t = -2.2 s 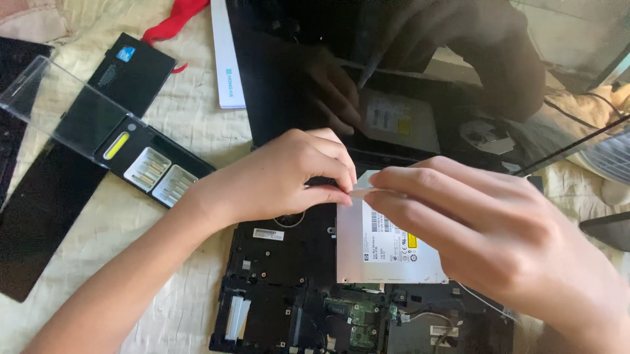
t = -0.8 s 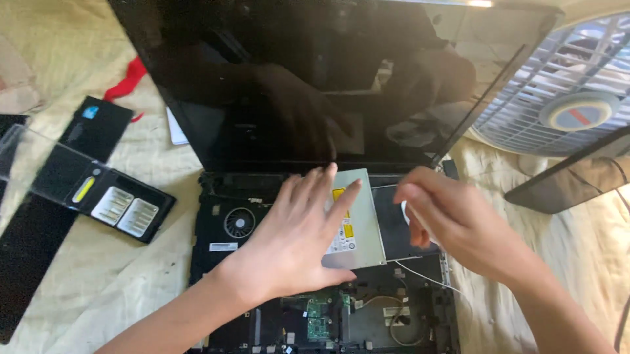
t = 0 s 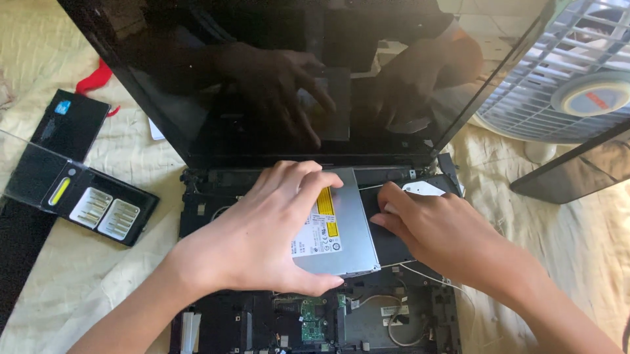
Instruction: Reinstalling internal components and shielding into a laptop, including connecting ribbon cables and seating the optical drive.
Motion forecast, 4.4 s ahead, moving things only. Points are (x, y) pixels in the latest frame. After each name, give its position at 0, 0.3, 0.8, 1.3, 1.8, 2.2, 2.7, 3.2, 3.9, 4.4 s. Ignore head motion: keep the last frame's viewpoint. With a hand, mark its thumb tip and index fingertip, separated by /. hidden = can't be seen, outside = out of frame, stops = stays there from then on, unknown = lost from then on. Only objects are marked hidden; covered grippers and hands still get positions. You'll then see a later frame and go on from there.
white precision screwdriver: (392, 208) (390, 213) (387, 220) (394, 226) (429, 241) (335, 289) (274, 202) (271, 200) (245, 209) (248, 205)
silver drive cover with label: (325, 226) (314, 208) (77, 278) outside (6, 267) stops
left hand: (334, 283)/(333, 182) (332, 268)/(323, 173) outside/(74, 206) (36, 308)/outside (63, 242)/outside (247, 198)/(245, 198) (252, 205)/(257, 194) (263, 204)/(255, 197) (252, 204)/(254, 196) (251, 202)/(254, 195)
right hand: (380, 222)/(390, 209) (383, 226)/(385, 207) (377, 229)/(383, 216) (379, 239)/(386, 225) (421, 264)/(407, 222) (313, 300)/(315, 282) (270, 206)/(274, 200) (269, 207)/(274, 195) (242, 215)/(249, 205) (265, 217)/(248, 201)

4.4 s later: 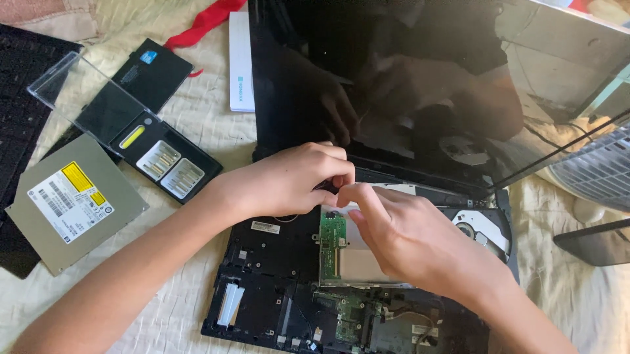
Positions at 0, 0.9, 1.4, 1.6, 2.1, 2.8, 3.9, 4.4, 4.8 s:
right hand: (358, 221)/(350, 202) (345, 204)/(345, 190) (335, 211)/(347, 188) (354, 218)/(343, 206) (348, 213)/(350, 193) (351, 215)/(344, 198) (340, 212)/(342, 186) (355, 223)/(353, 210) (351, 220)/(344, 205)

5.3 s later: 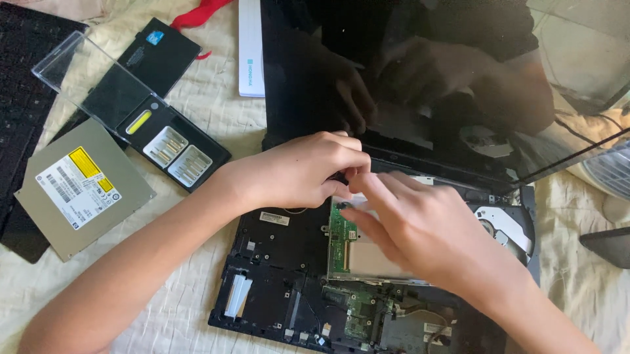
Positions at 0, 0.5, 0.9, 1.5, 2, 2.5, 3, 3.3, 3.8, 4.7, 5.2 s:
white precision screwdriver: (358, 201) (363, 201) (392, 202) (427, 220) (448, 213) (465, 208) (531, 234) (531, 232) (531, 231) (533, 230) (523, 227)
optical drive with black tray: (427, 237) (427, 237) (427, 237) (427, 237) (427, 237) (435, 241) (439, 243) (439, 243) (440, 243) (439, 244) (426, 247)
left hand: (341, 191)/(348, 185) (346, 194)/(346, 189) (343, 206)/(356, 189) (358, 225)/(353, 219) (353, 198)/(344, 198) (351, 195)/(344, 194) (349, 197)/(348, 193) (355, 191)/(351, 190) stops
right hand: (353, 210)/(361, 179) (362, 216)/(357, 195) (385, 220)/(386, 199) (406, 237)/(414, 214) (428, 234)/(455, 233) (462, 221)/(461, 211) (529, 248)/(528, 236) (525, 249)/(529, 243) (522, 246)/(529, 238) (523, 241)/(535, 241) (529, 239)/(524, 237)

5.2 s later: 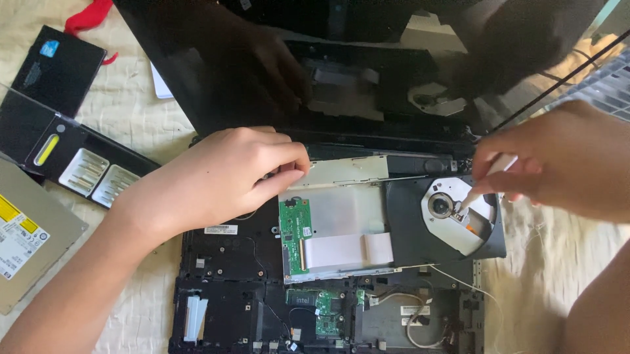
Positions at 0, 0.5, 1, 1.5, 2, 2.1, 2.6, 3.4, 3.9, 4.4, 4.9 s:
white precision screwdriver: (488, 180) (480, 187) (468, 221) (464, 223) (462, 221) (461, 225) (466, 223) (463, 222) (468, 223) (470, 181) (469, 179)
left hand: (295, 177)/(296, 174) (297, 206)/(299, 180) (370, 263)/(390, 229) (382, 268)/(394, 225) (380, 267)/(393, 229) stops
right hand: (495, 192)/(491, 191) (489, 193)/(485, 195) (487, 226)/(488, 210) (480, 224)/(482, 217) (475, 225)/(478, 214) (476, 229)/(477, 219) (484, 224)/(481, 214) (477, 226)/(473, 214) (483, 222)/(477, 217) (475, 180)/(479, 176) (473, 175)/(476, 176)

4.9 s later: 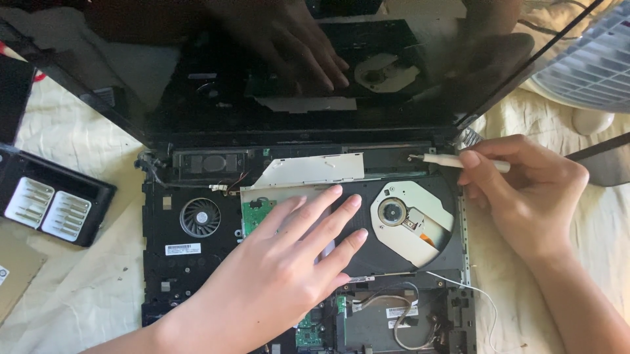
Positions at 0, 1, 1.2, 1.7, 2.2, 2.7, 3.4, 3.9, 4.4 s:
white precision screwdriver: (463, 162) (463, 172) (466, 171) (477, 174) (471, 171) (479, 177) (470, 228) (468, 230) (474, 233)
right hand: (467, 157)/(471, 158) (466, 170)/(476, 162) (464, 171)/(477, 162) (473, 173)/(491, 160) (467, 171)/(484, 155) (471, 175)/(496, 156) (467, 225)/(510, 191) (461, 226)/(507, 184) (472, 230)/(515, 181)

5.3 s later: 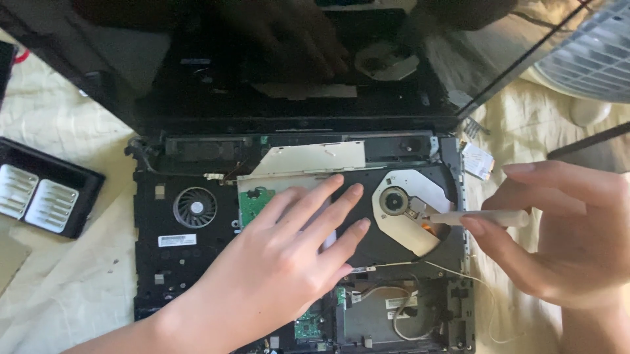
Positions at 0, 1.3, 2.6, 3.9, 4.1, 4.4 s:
white precision screwdriver: (475, 218) (424, 156) (456, 193) (460, 185) (453, 185) (452, 185)
right hand: (473, 212)/(530, 164) (435, 176)/(414, 161) (474, 203)/(482, 168) (494, 185)/(487, 161) (492, 185)/(485, 155) (491, 183)/(496, 142)

